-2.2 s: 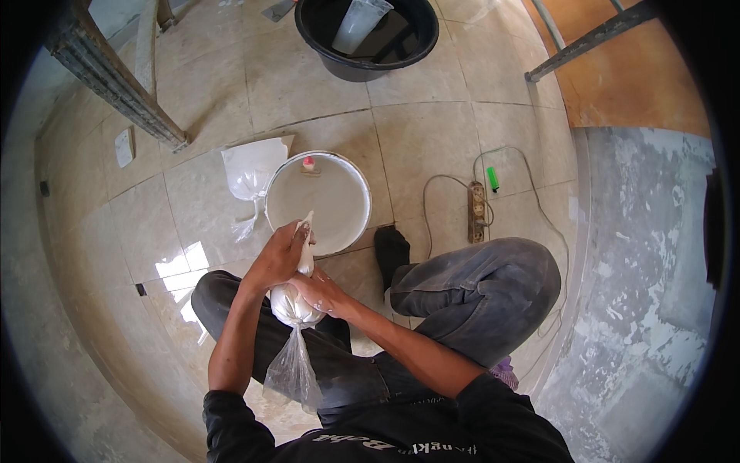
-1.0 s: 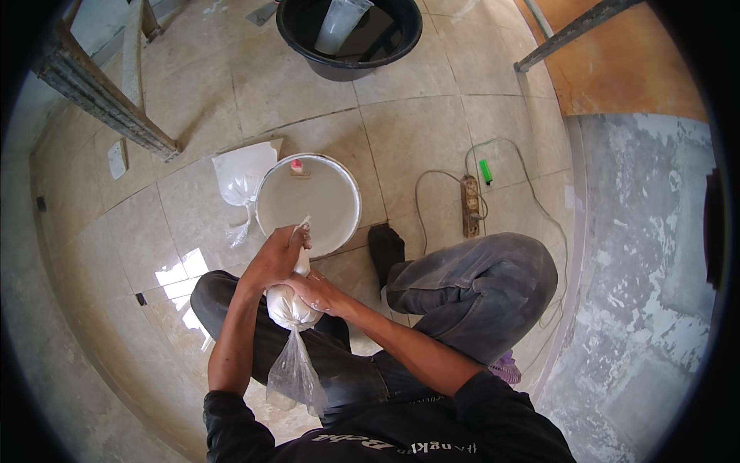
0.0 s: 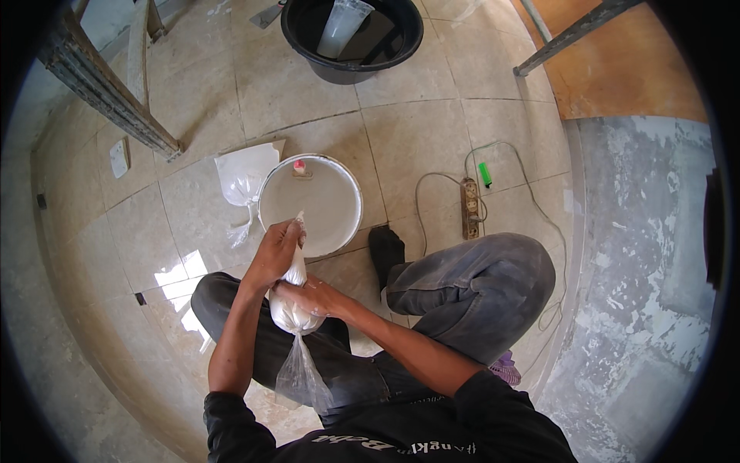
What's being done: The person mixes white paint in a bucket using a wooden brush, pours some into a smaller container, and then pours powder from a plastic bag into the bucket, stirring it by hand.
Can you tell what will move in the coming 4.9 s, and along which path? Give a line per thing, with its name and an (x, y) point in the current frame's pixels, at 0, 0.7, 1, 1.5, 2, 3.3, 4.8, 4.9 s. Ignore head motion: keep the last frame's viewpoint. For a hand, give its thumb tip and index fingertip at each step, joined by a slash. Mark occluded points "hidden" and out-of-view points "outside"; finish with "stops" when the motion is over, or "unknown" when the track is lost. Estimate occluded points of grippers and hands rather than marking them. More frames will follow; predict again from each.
small knotted plastic bag of white powder: (295, 308) (300, 314) (301, 316) (303, 317) (309, 320) (322, 330) (245, 235) (245, 236)
left hand: (296, 222)/(300, 241) (303, 248)/(296, 271) (297, 252)/(292, 275) (286, 249)/(293, 271) (288, 247)/(290, 270) (288, 254)/(294, 276) (245, 246)/(244, 248) (249, 245)/(245, 246)
right hand: (277, 286)/(276, 288) (274, 307)/(271, 300) (273, 304)/(274, 301) (279, 306)/(279, 303) (281, 318)/(285, 312) (290, 306)/(297, 297) (289, 305)/(287, 283) (287, 306)/(288, 287)

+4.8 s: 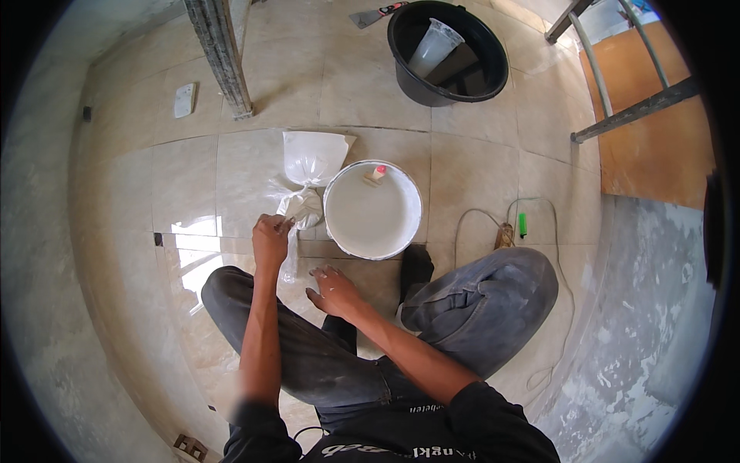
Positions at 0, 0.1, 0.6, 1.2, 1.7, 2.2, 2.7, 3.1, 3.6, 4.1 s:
wooden brush with red-tipped handle: (377, 175) (377, 175) (377, 175) (377, 175) (377, 175) (377, 175) (365, 193) (355, 200) (368, 178) (359, 197)
left hand: (287, 222)/(285, 223) (291, 222)/(286, 222) (296, 220)/(286, 212) (304, 195)/(298, 197) (341, 214)/(328, 199) (345, 213)/(337, 182) (341, 213)/(334, 182) (338, 210)/(329, 177) (340, 213)/(333, 181) (343, 211)/(339, 176)
right hand: (310, 291)/(315, 269) (307, 291)/(314, 274) (305, 290)/(311, 271) (372, 193)/(377, 167) (389, 181)/(382, 157) (376, 188)/(393, 177) (371, 199)/(373, 188) (366, 206)/(365, 191) (373, 189)/(377, 180) (368, 203)/(368, 192)

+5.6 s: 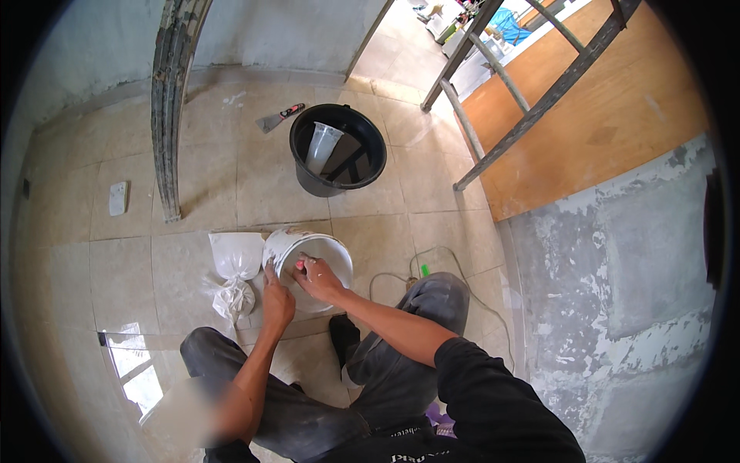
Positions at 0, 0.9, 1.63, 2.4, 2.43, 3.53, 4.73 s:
wooden brush with red-tipped handle: (301, 266) (308, 277) (290, 281) (292, 264) (291, 262) (296, 268) (292, 257)
right hand: (297, 274)/(300, 268) (302, 281)/(303, 272) (292, 287)/(291, 276) (292, 273)/(294, 265) (292, 270)/(295, 262) (303, 271)/(306, 261) (301, 258)/(301, 250)

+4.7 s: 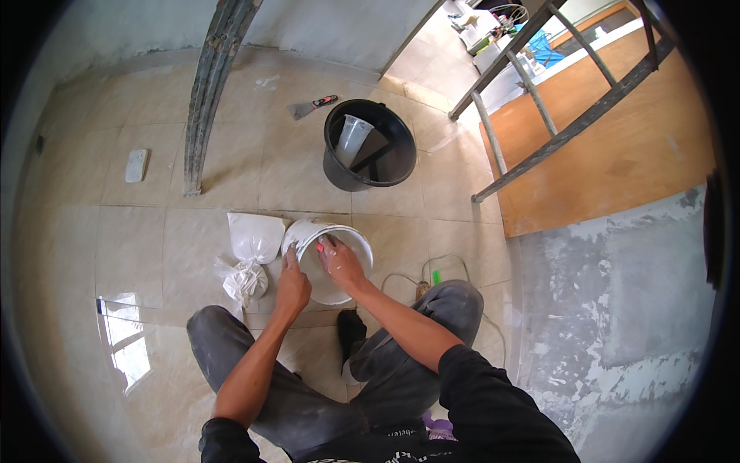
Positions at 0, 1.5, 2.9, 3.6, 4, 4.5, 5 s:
wooden brush with red-tipped handle: (320, 247) (333, 248) (311, 255) (303, 266) (328, 241) (302, 261) (320, 263)
right hand: (320, 249)/(321, 241) (331, 264)/(331, 259) (308, 254)/(308, 254) (303, 273)/(305, 270) (323, 254)/(323, 248) (305, 269)/(306, 267) (318, 272)/(321, 266)

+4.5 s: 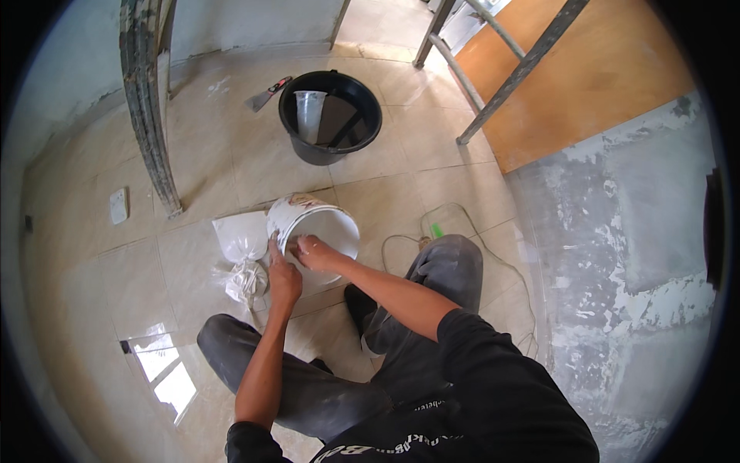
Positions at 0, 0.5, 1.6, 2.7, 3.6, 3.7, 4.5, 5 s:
wooden brush with red-tipped handle: (294, 248) (312, 245) (294, 239) (298, 227) (66, 322) hidden hidden hidden
right hand: (299, 254)/(300, 252) (313, 254)/(314, 248) (295, 245)/(299, 245) (297, 240)/(296, 232) outside/(60, 314) unknown

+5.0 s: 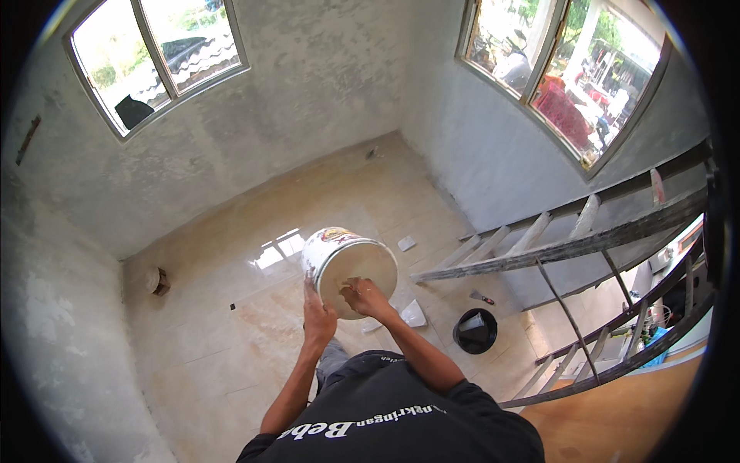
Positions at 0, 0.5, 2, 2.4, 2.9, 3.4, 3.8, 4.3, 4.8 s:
white paint bucket: (350, 273) (356, 281) (356, 288) (352, 289) (356, 293) (363, 294) (358, 297) (359, 303) (357, 307)
wooden brush with red-tipped handle: (345, 286) (335, 285) (344, 296) (365, 269) (340, 279) (371, 283) (335, 288) (367, 289) (339, 294)
left hand: (324, 300)/(311, 272) (322, 300)/(314, 270) (328, 303)/(317, 279) (322, 304)/(312, 282) (324, 307)/(317, 282) (329, 309)/(324, 282) (327, 309)/(321, 283) stops
right hand: (346, 291)/(347, 291) (335, 294)/(333, 283) (341, 301)/(341, 299) (354, 288)/(356, 284) (337, 295)/(336, 289) (356, 303)/(357, 299) (340, 302)/(334, 295) (357, 309)/(357, 302) (340, 296)/(333, 300)

